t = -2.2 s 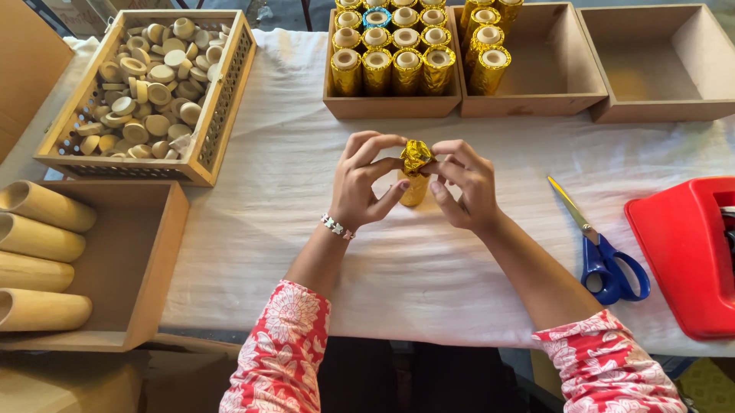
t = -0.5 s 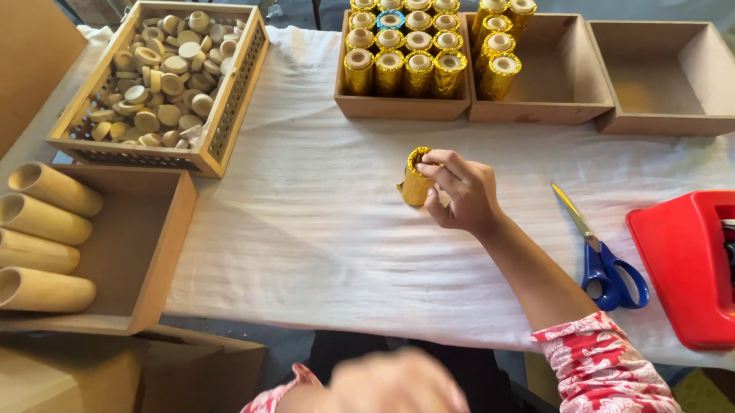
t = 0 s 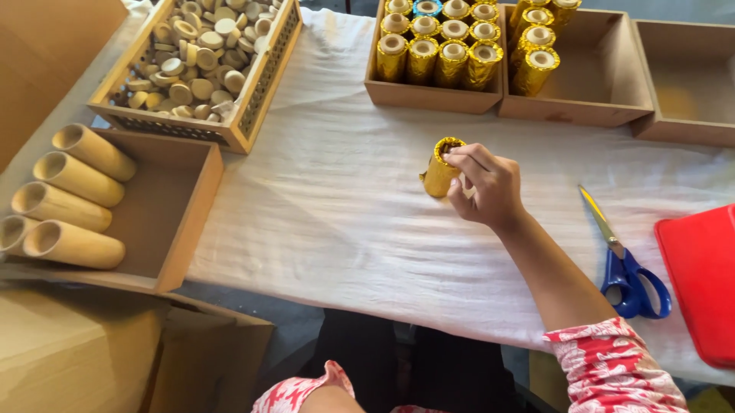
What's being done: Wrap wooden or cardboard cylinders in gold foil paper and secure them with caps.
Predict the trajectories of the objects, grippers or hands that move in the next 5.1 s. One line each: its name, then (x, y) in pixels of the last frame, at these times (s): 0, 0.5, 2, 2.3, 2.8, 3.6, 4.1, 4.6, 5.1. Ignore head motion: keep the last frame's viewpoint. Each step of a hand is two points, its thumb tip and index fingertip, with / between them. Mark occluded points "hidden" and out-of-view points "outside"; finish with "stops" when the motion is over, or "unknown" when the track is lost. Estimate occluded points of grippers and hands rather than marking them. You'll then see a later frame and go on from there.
round wooden cap: hidden hidden hidden hidden hidden (327, 26) (442, 134) (451, 147) (448, 149)
right hand: (460, 174)/(449, 163) (461, 175)/(448, 162) (463, 171)/(449, 158) (462, 171)/(447, 158) (461, 173)/(448, 161) (464, 173)/(451, 159) (461, 171)/(463, 156) (473, 169)/(465, 138) (463, 175)/(450, 147)

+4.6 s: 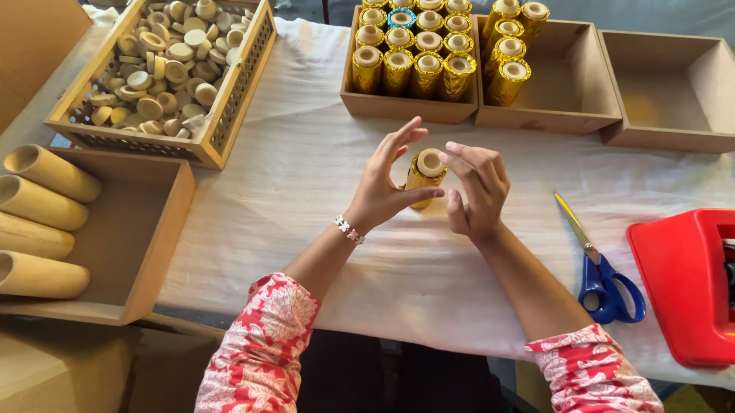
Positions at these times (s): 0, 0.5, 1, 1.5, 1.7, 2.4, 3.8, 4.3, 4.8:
gold foil-wrapped cylinder: (424, 181) (421, 178) (422, 178) (424, 177) (426, 176) (430, 174) (554, 111) (567, 60) (545, 56)
round wooden cap: (431, 162) (427, 164) (428, 166) (430, 167) (431, 166) (435, 166) (574, 100) (579, 47) (552, 38)
left hand: (441, 194)/(421, 120) (440, 203)/(434, 160) (439, 201)/(437, 164) (438, 198)/(439, 164) (438, 197)/(438, 165) (441, 200)/(438, 166) (426, 178)/(419, 130) (431, 179)/(426, 137) (432, 178)/(421, 133)
right hand: (453, 184)/(444, 154) (444, 191)/(429, 163) (434, 191)/(426, 166) (433, 188)/(426, 168) (435, 186)/(427, 169) (431, 181)/(432, 173) (522, 125)/(548, 106) (543, 73)/(581, 64) (542, 91)/(557, 79)

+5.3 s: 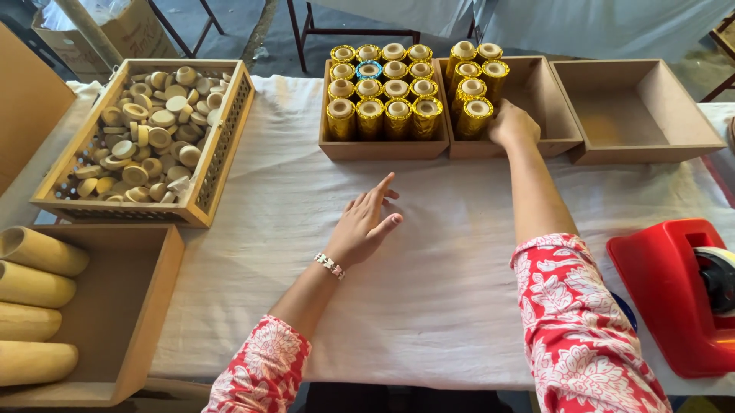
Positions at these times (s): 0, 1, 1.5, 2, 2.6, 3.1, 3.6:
bare wooden cylinder: (42, 251) (42, 251) (42, 251) (42, 251) (42, 251) (69, 237) (219, 174)
left hand: (402, 218)/(389, 175) (393, 218)/(383, 178) (402, 225)/(395, 194) (359, 195)/(353, 185) (115, 226)/(1, 240) (66, 243)/(45, 238) (219, 172)/(208, 160)
right hand: (491, 122)/(496, 107) (410, 213)/(438, 175) (374, 247)/(392, 202) (377, 241)/(395, 200) (380, 238)/(399, 198) (379, 237)/(399, 197) (371, 242)/(397, 192)

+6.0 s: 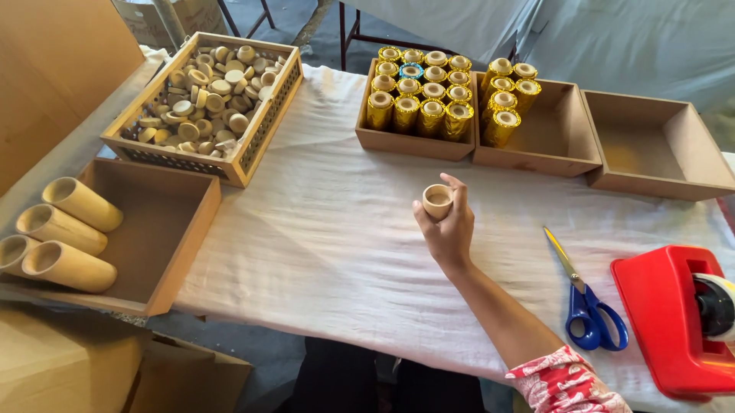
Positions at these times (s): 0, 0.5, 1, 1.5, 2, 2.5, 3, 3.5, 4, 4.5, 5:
bare wooden cylinder: (436, 206) (435, 208) (444, 223) stops
gold and silver foil sheet: hidden hidden (113, 380) (412, 153) (427, 180) (440, 170) (441, 167) (441, 172) (440, 175) (439, 174) (445, 170)
right hand: (415, 202)/(442, 178) (413, 205)/(439, 179) (439, 195)/(451, 187) (495, 172)/(475, 178) (437, 194)/(440, 183) (444, 186)/(449, 170) (439, 192)/(450, 174) (435, 188)/(436, 183) (438, 190)/(446, 177) (438, 184)/(437, 188) (448, 179)/(446, 186)

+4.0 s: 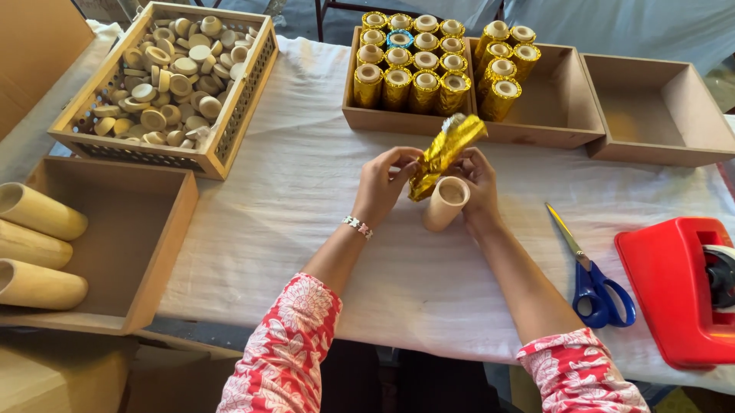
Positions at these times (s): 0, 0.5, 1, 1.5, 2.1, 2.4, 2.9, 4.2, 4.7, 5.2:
bare wooden cylinder: (446, 203) (446, 203) (446, 203) (446, 203) (446, 203) (446, 203) (450, 207) (431, 234) (433, 202) (428, 217)
gold and silver foil sheet: (443, 155) (443, 154) (449, 149) (448, 150) (439, 154) (435, 153) (429, 161) (420, 186) (425, 189) (421, 183)
left hand: (418, 167)/(423, 154) (426, 172)/(431, 159) (424, 181)/(434, 170) (424, 180)/(421, 171) (412, 165)/(402, 160) (399, 163)/(403, 148) (391, 160)/(394, 145) (389, 150)/(389, 131) (395, 151)/(386, 124) (386, 148)/(373, 123)
right hand: (441, 171)/(448, 156) (441, 164)/(439, 169) (451, 159)/(448, 165) (450, 157)/(447, 164) (462, 157)/(471, 152) (469, 163)/(462, 147) (472, 183)/(452, 173) (445, 248)/(423, 220) (443, 221)/(430, 187) (440, 238)/(421, 203)

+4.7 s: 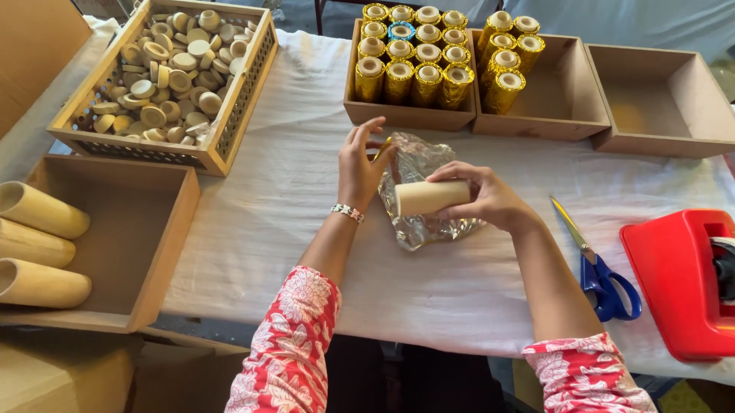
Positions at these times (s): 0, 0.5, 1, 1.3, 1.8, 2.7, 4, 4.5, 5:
bare wooden cylinder: (433, 197) (427, 212) (429, 204) (431, 201) (431, 208) (429, 196) (423, 205) (422, 201) (423, 197)
left hand: (394, 146)/(384, 118) (385, 143)/(372, 117) (431, 208)/(416, 176) (421, 209)/(415, 176) (413, 243)/(421, 184) (405, 221)/(412, 184) (409, 170)/(412, 168) (409, 221)/(411, 184) (404, 215)/(411, 182)
right hand: (443, 217)/(429, 182) (441, 233)/(421, 198) (437, 220)/(430, 191) (441, 210)/(436, 187) (442, 216)/(434, 194) (445, 216)/(450, 192) (443, 226)/(425, 193) (441, 219)/(427, 190) (441, 214)/(428, 184)

